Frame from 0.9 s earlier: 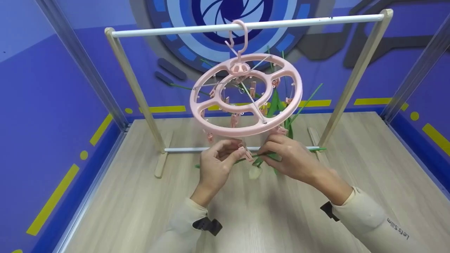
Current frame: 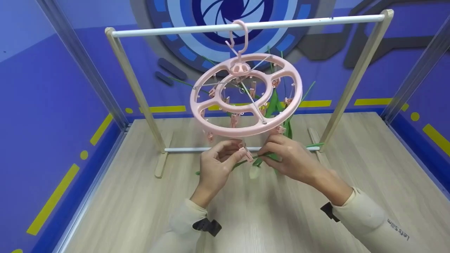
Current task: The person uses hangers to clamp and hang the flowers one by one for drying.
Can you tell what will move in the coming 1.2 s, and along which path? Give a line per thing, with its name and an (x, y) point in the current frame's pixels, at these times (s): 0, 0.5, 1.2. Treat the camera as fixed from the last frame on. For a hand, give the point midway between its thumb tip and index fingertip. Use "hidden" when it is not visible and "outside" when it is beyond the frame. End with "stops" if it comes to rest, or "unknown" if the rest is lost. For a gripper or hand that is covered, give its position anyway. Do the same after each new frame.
pink round clip hanger: (245, 95) (244, 94) (236, 92)
artificial flower with green stem: (258, 156) (257, 152) (250, 137)
left hand: (246, 149) (240, 145) (219, 140)
right hand: (263, 162) (270, 154) (301, 132)

